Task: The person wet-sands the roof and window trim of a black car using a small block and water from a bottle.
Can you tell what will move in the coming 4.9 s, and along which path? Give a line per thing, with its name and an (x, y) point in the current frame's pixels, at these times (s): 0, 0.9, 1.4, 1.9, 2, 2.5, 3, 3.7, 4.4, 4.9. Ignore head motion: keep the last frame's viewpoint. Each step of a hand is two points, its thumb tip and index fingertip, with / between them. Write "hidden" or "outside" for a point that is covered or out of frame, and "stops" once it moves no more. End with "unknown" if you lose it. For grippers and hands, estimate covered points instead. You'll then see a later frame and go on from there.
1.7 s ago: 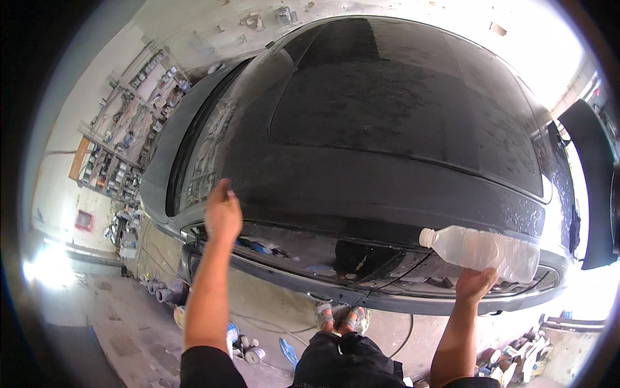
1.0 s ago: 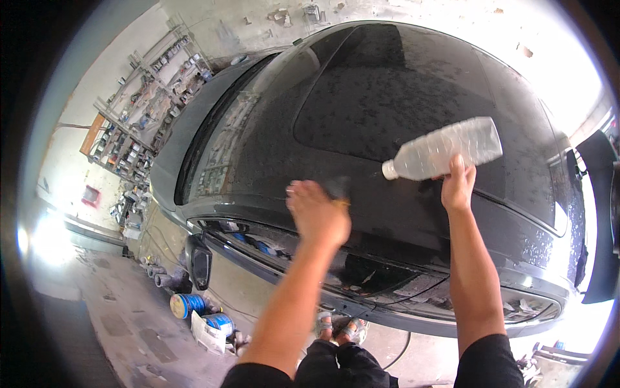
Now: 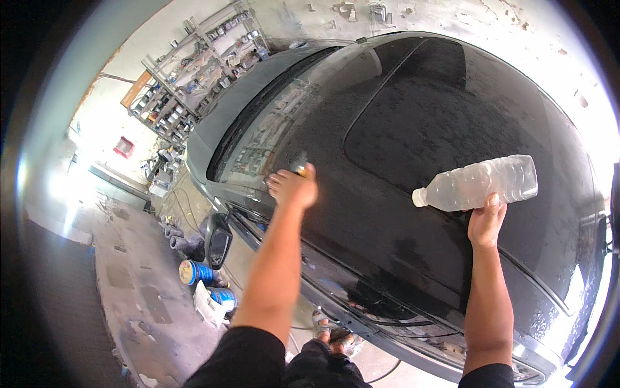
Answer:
yellow sanding block with dark sandpaper: (298, 170) (281, 174) (316, 184) (273, 190) (273, 188) (291, 197) (355, 246) (326, 225) (281, 196) (311, 214)
left hand: (312, 166)/(280, 172) (291, 172)/(270, 170) (320, 183)/(297, 177) (283, 194)/(271, 191) (282, 194)/(271, 192) (289, 197)/(278, 189) (355, 241)/(339, 223) (316, 229)/(313, 216) (278, 205)/(274, 198) (308, 221)/(301, 210)
right hand: (495, 196)/(484, 180) (496, 202)/(494, 176) (501, 205)/(498, 176) stops

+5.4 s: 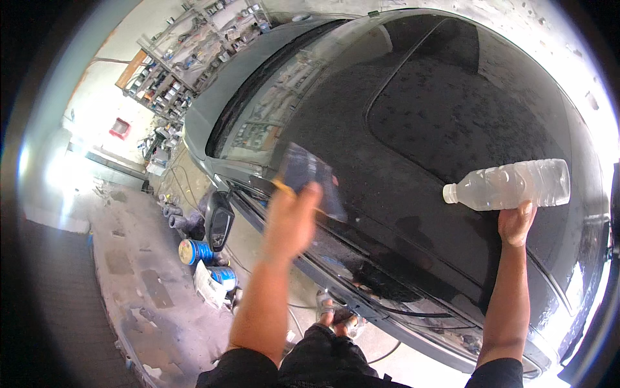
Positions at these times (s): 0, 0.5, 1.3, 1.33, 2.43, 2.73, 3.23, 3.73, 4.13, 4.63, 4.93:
clear plastic water bottle: (510, 185) (511, 186) (521, 200) (521, 200) (518, 202) (517, 197) (504, 186) (517, 185) (519, 178) (525, 177) (524, 179)
yellow sanding block with dark sandpaper: (310, 182) (301, 176) (303, 175) (315, 183) (292, 166) (374, 202) (344, 187) (407, 215) (271, 152) (366, 224) (363, 231)
left hand: (315, 188)/(315, 182) (306, 180)/(291, 172) (315, 190)/(307, 169) (322, 194)/(316, 174) (298, 179)/(289, 157) (371, 222)/(368, 193) (343, 209)/(341, 179) (401, 236)/(397, 205) (279, 149)/(268, 147) (368, 245)/(369, 239) (364, 246)/(368, 206)
right hand: (527, 204)/(520, 170) (530, 208)/(521, 175) (556, 220)/(545, 184) (556, 220)/(545, 185) (551, 218)/(538, 185) (543, 215)/(529, 183) (525, 208)/(514, 169) (537, 203)/(523, 172) (536, 192)/(517, 165) (546, 192)/(527, 165) (543, 193)/(519, 166)

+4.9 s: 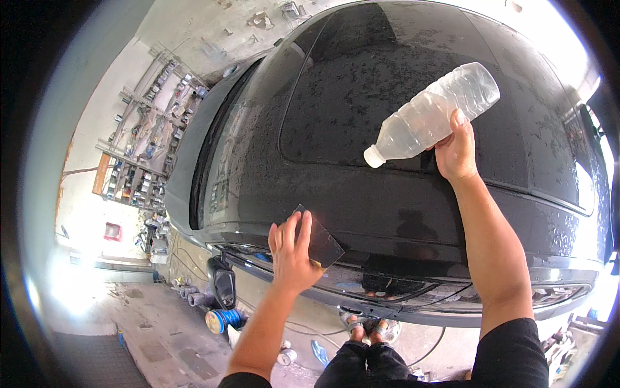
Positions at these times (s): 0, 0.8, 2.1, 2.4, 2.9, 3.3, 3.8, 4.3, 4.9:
yellow sanding block with dark sandpaper: (315, 241) (298, 214) (330, 191) (396, 205) (411, 227) (398, 215) (403, 219) (335, 192) (337, 187)
left hand: (324, 253)/(307, 217) (305, 215)/(280, 197) (341, 191)/(310, 170) (396, 210)/(365, 174) (410, 237)/(397, 183) (401, 221)/(374, 178) (400, 226)/(373, 181) (343, 192)/(320, 170) (338, 191)/(315, 170)
right hand: (458, 113)/(428, 105) (444, 119)/(420, 109) (449, 117)/(425, 117) (448, 114)/(426, 112) (456, 109)/(431, 110) (452, 112)/(431, 108) (449, 114)/(427, 115) (449, 114)/(425, 116) (444, 118)/(425, 113)

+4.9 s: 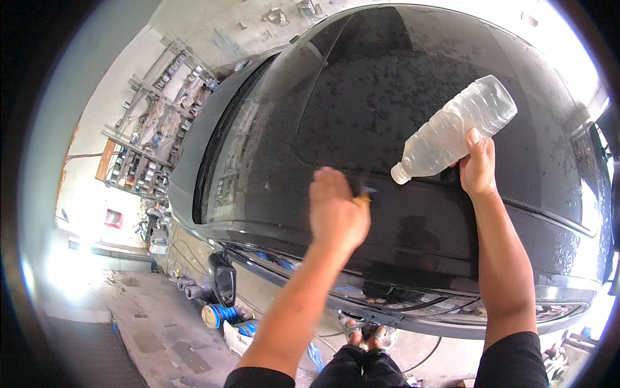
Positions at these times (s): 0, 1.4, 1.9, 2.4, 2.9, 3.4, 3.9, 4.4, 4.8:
clear plastic water bottle: (455, 128) (453, 128) (460, 124) (494, 122) (496, 125) (501, 128) (459, 131) (446, 140) (413, 145)
yellow sanding block with dark sandpaper: (356, 192) (310, 196) (320, 200) (338, 200) (393, 210) (461, 259) (393, 237) (315, 194) (264, 166)
left hand: (356, 196)/(334, 173) (324, 191)/(291, 179) (331, 201)/(299, 184) (351, 198)/(320, 175) (397, 211)/(371, 178) (453, 262)/(455, 217) (395, 239)/(357, 203) (325, 192)/(287, 180) (270, 165)/(247, 164)
right hand: (473, 133)/(451, 125) (469, 134)/(448, 127) (477, 123)/(455, 120) (519, 115)/(496, 108) (515, 121)/(495, 110) (528, 122)/(502, 107) (477, 136)/(461, 127) (461, 160)/(452, 131) (430, 163)/(419, 139)

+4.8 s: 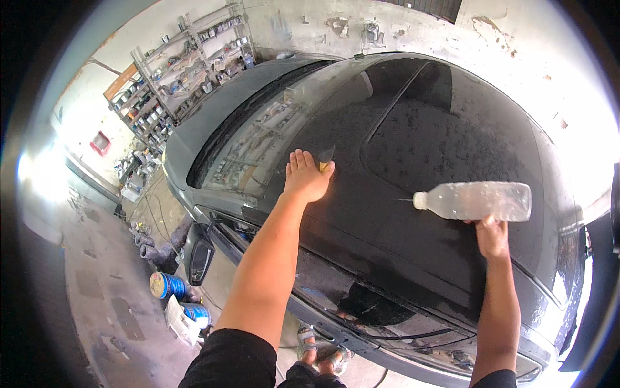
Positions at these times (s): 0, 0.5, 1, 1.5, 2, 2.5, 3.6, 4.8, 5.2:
clear plastic water bottle: (476, 201) (434, 162) (436, 168) (435, 170) (432, 164) (445, 162) (446, 169) stops
yellow sanding block with dark sandpaper: (321, 161) (305, 182) (299, 205) (300, 204) (337, 121) (325, 141) (325, 134) (341, 111) (297, 177)
left hand: (330, 163)/(302, 151) (315, 184)/(295, 170) (310, 207)/(288, 190) (311, 206)/(287, 188) (343, 119)/(325, 110) (334, 144)/(318, 128) (332, 140)/(321, 125) (352, 113)/(336, 103) (305, 186)/(293, 160)
right hand: (487, 218)/(477, 198) (443, 170)/(434, 165) (446, 175)/(444, 166) (442, 180)/(443, 167) (438, 174)/(438, 161) (443, 169)/(449, 160) (437, 174)/(444, 168) (430, 173)/(438, 163) (432, 173)/(440, 164)

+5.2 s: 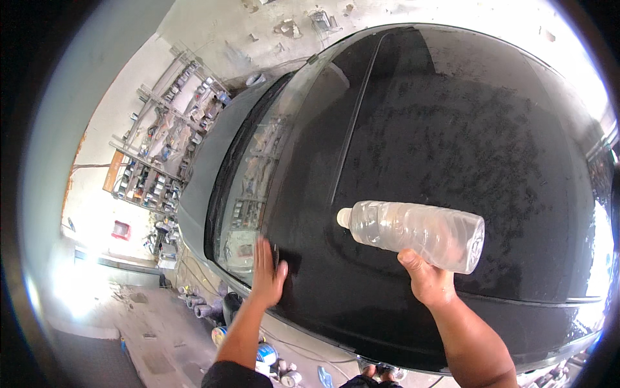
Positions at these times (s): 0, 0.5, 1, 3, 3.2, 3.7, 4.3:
clear plastic water bottle: (415, 232) (417, 224) (412, 223) (411, 221) (415, 222) (433, 217) (427, 224)
yellow sanding block with dark sandpaper: (274, 257) (279, 276) (306, 218) (317, 216) (320, 222) (323, 230) (335, 170)
left hand: (284, 264)/(264, 240) (292, 284)/(267, 264) (318, 229)/(296, 199) (324, 235)/(319, 199) (324, 236)/(323, 202) (325, 234)/(329, 198) (338, 182)/(335, 150)
right hand: (397, 256)/(414, 220) (410, 244)/(422, 210) (406, 245)/(415, 211) (404, 243)/(414, 206) (408, 244)/(418, 205) (419, 236)/(427, 209) (404, 244)/(424, 212)

